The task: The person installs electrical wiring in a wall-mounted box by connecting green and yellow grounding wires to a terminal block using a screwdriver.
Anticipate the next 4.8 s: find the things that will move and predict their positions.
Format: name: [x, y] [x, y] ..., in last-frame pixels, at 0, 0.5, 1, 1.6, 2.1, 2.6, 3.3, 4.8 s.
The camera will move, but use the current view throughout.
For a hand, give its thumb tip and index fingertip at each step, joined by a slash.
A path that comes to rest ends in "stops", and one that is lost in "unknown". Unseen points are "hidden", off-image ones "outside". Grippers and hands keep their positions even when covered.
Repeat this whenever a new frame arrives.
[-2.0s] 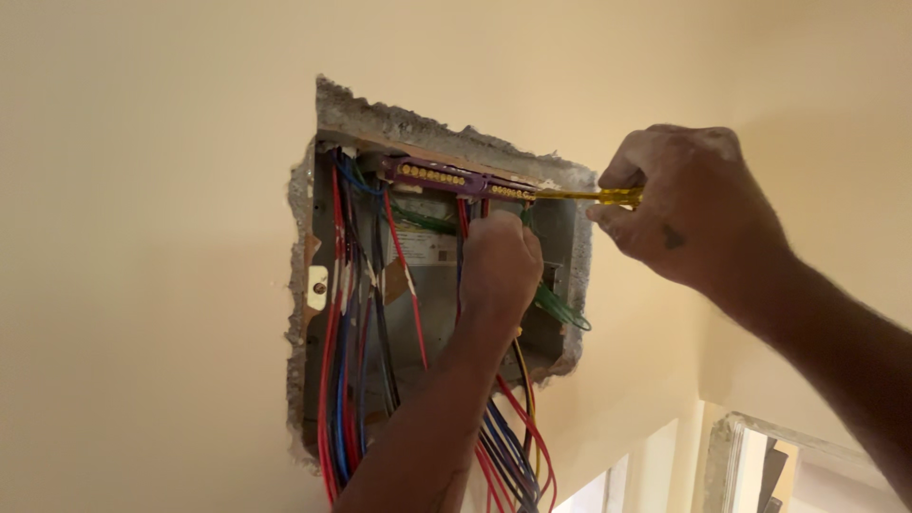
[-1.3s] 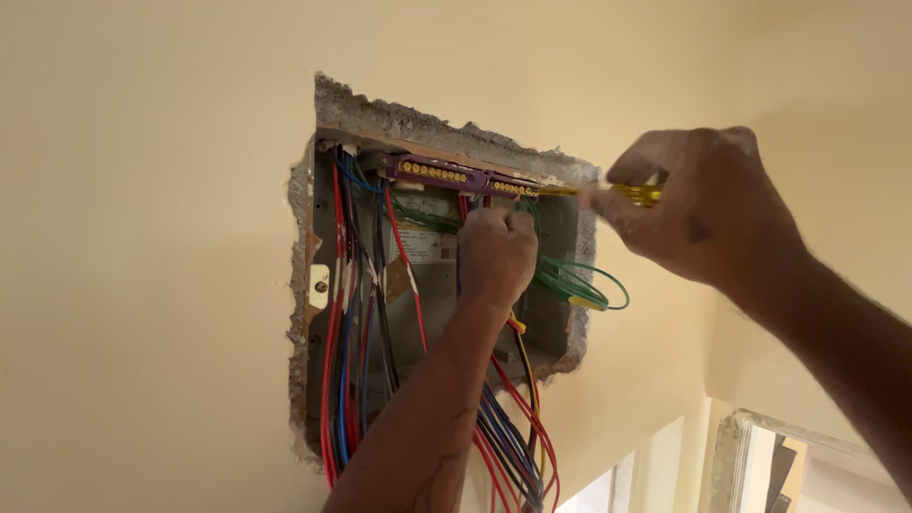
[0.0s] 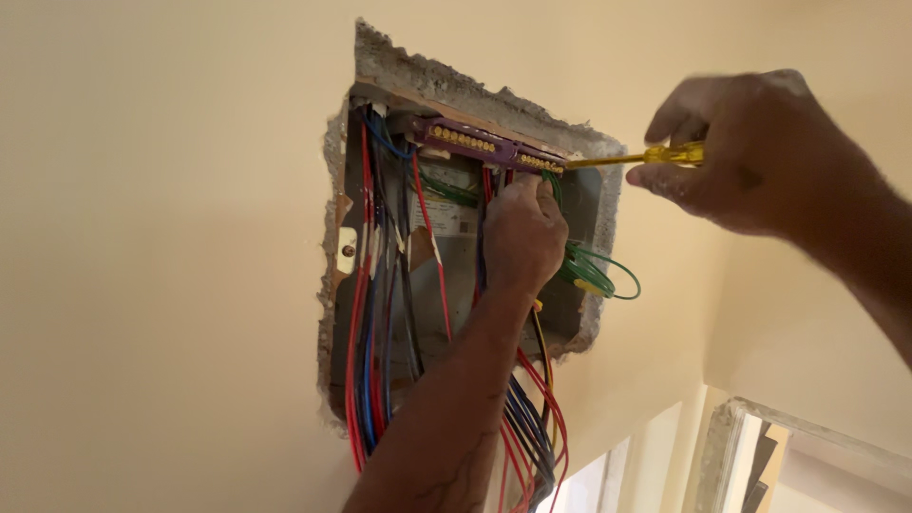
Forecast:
yellow screwdriver: [638, 158] [628, 167] [642, 169] [630, 171] [627, 170] [630, 163] [631, 169] [713, 162]
bundle of green grounding wires: [581, 266] [582, 268] [582, 268] [586, 271] [586, 273] [583, 270] [590, 280] [619, 265]
left hand: [547, 184]/[547, 185] [548, 185]/[546, 194] [549, 183]/[547, 193] [552, 184]/[549, 203] [551, 181]/[550, 192] [548, 187]/[546, 202] [553, 189]/[550, 201] [604, 186]/[612, 190]
right hand: [631, 171]/[660, 143] [654, 169]/[700, 195] [633, 181]/[671, 178] [653, 170]/[685, 176] [655, 181]/[677, 189] [649, 180]/[650, 142] [650, 173]/[694, 181] [662, 197]/[672, 172]

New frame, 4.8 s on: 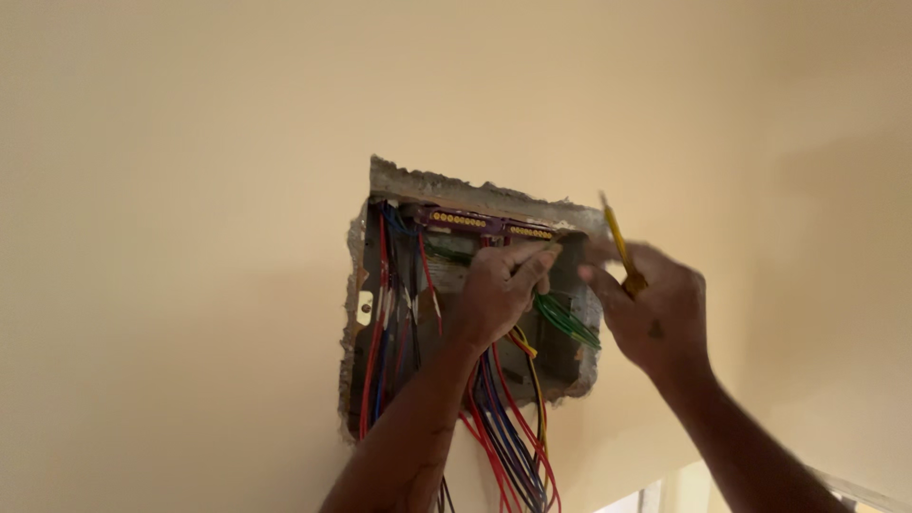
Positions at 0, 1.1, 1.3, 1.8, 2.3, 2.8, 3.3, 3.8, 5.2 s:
yellow screwdriver: [620, 244] [560, 301] [609, 241] [567, 308] [577, 290] [598, 256] [620, 259] [558, 269] [623, 294]
left hand: [548, 257]/[559, 258] [550, 265]/[559, 267] [551, 273]/[560, 271] [549, 267]/[559, 265] [549, 272]/[561, 272] [550, 269]/[558, 263] [547, 270]/[555, 271] [547, 281]/[541, 294] [523, 251]/[522, 269]
right hand: [582, 270]/[595, 248] [585, 287]/[574, 261] [582, 269]/[586, 279] [588, 289]/[582, 266] [582, 290]/[586, 270] [569, 266]/[572, 262] [572, 264]/[563, 269] [565, 282]/[584, 276] [619, 333]/[642, 319]

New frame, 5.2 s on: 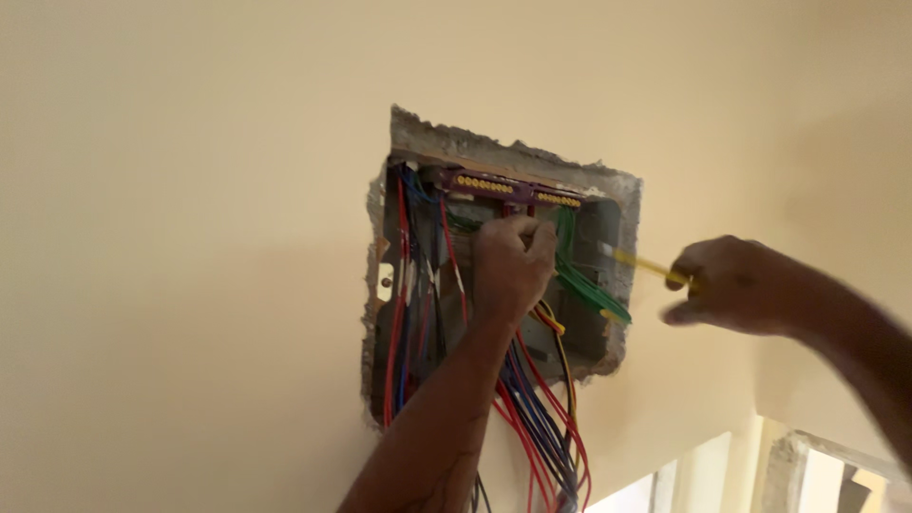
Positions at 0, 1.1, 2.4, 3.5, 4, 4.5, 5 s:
yellow screwdriver: [658, 269] [626, 219] [617, 207] [629, 205] [586, 198] [640, 176] [583, 170]
left hand: [550, 225]/[548, 245] [551, 229]/[544, 239] [549, 228]/[541, 243] [554, 227]/[544, 237] [564, 223]/[559, 227] [565, 220]/[560, 220] [569, 235]/[560, 244]
right hand: [656, 311]/[679, 296] [625, 228]/[648, 217] [632, 214]/[648, 213] [627, 213]/[647, 202] [593, 231]/[608, 249] [584, 209]/[587, 211] [566, 206]/[564, 213]

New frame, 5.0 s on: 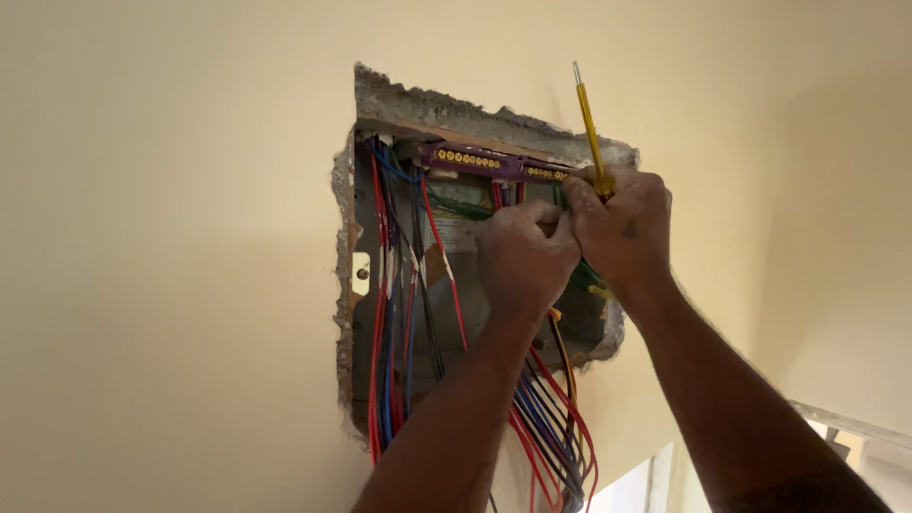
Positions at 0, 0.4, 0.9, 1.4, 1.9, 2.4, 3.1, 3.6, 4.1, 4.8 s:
yellow screwdriver: [591, 135] [629, 151] [673, 186] [656, 190] [638, 189] [641, 174] [645, 186] [652, 173] [633, 169] [637, 171]
left hand: [575, 214]/[564, 225] [553, 209]/[549, 231] [551, 204]/[550, 227] [550, 205]/[550, 226] [551, 205]/[549, 227] [555, 204]/[552, 227] [553, 200]/[548, 221] [555, 198]/[550, 217] stops
right hand: [571, 179]/[568, 188] [595, 183]/[605, 203] [691, 204]/[696, 202] [648, 211]/[674, 187] [650, 198]/[668, 194] [655, 176]/[673, 169] [652, 209]/[665, 187] [640, 182]/[668, 167] [649, 173]/[704, 186] [647, 176]/[701, 189]

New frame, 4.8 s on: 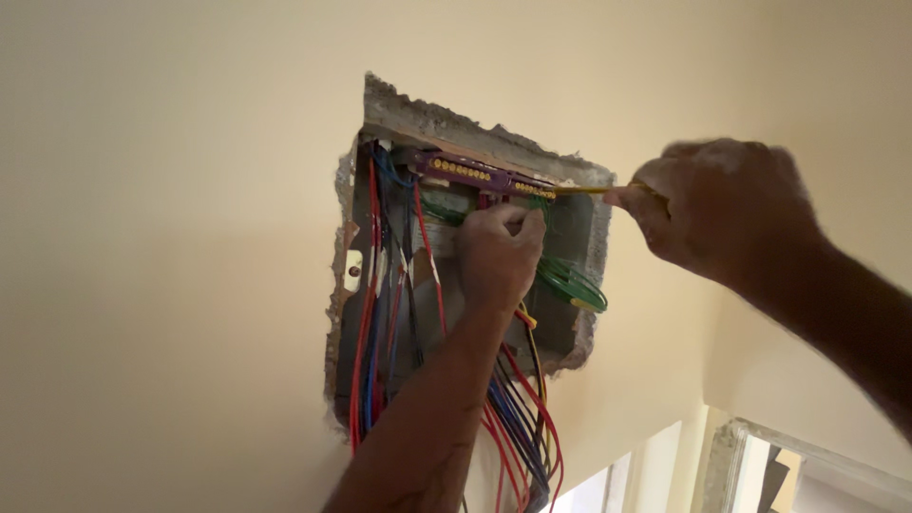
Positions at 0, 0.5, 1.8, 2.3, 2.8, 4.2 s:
yellow screwdriver: [607, 190] [608, 197] [615, 205] [621, 207] [624, 199] [604, 195]
right hand: [615, 195]/[661, 209] [631, 202]/[664, 207] [615, 221]/[630, 203] [619, 226]/[636, 201] [622, 219]/[637, 194] [620, 200]/[663, 208]

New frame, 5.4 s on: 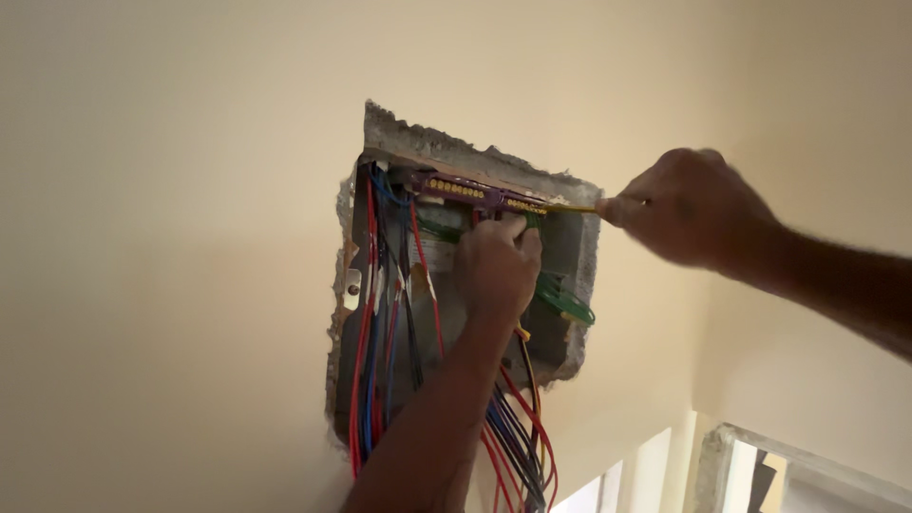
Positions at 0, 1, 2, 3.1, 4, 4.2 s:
yellow screwdriver: [596, 209] [603, 207] [608, 222] [600, 315] [554, 312] [556, 315]
bundle of green grounding wires: [561, 299] [564, 299] [570, 293] [580, 300] [553, 262] [560, 258]
left hand: [535, 231]/[522, 228] [540, 238]/[522, 220] [544, 239]/[548, 250] [576, 257]/[539, 244] [547, 234]/[526, 246] [545, 225]/[535, 234]
right hand: [605, 215]/[617, 222] [606, 216]/[629, 211] [623, 224]/[646, 239] [583, 324]/[577, 321] [552, 315]/[549, 309] [549, 313]/[547, 300]

